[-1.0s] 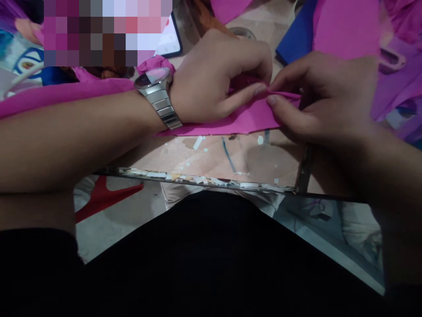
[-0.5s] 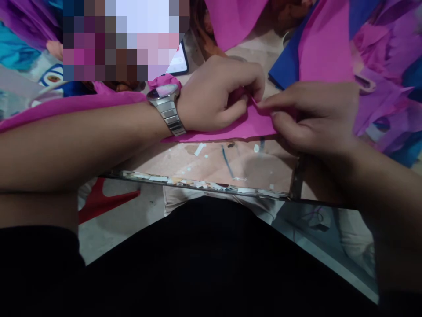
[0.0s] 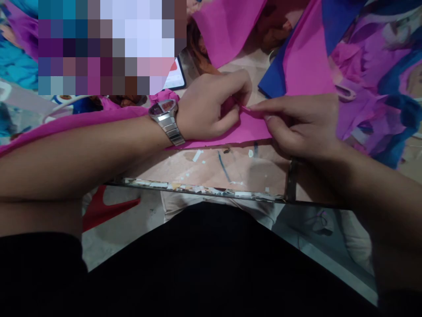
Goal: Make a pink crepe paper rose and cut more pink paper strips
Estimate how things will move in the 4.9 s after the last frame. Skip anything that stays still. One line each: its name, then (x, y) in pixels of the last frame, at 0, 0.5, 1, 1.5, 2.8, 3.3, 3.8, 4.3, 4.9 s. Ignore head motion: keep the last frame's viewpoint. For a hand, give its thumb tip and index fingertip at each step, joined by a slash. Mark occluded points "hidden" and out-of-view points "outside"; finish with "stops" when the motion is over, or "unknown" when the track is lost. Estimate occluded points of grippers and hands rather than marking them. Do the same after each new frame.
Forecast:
long pink crepe paper strip: (241, 131) (239, 132) (237, 135) (237, 137) (237, 139) stops
left hand: (233, 111)/(245, 105) (231, 112)/(244, 106) (231, 116)/(240, 114) (233, 116)/(243, 114) (232, 119)/(242, 120) (235, 118)/(244, 119) (233, 119)/(244, 120) (234, 121)/(244, 123) (235, 122)/(244, 123)
right hand: (269, 116)/(251, 108) (267, 121)/(249, 118) (264, 125)/(248, 124) (258, 130)/(249, 128) (255, 129)/(244, 126) (258, 126)/(245, 122) (255, 130)/(243, 128) (252, 134)/(242, 133) (253, 133)/(241, 133)

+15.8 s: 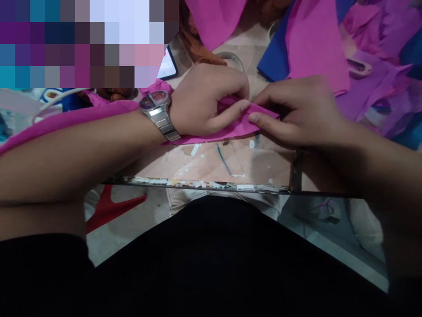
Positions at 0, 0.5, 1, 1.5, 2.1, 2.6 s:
left hand: (249, 108)/(242, 107) (247, 97)/(236, 102) (248, 98)/(240, 103) (248, 108)/(239, 109) (245, 118)/(239, 114) (245, 114)/(238, 113)
right hand: (250, 120)/(251, 114) (253, 113)/(244, 96) (254, 112)/(244, 94) (256, 114)/(245, 103) (254, 116)/(245, 110) (255, 115)/(244, 110)

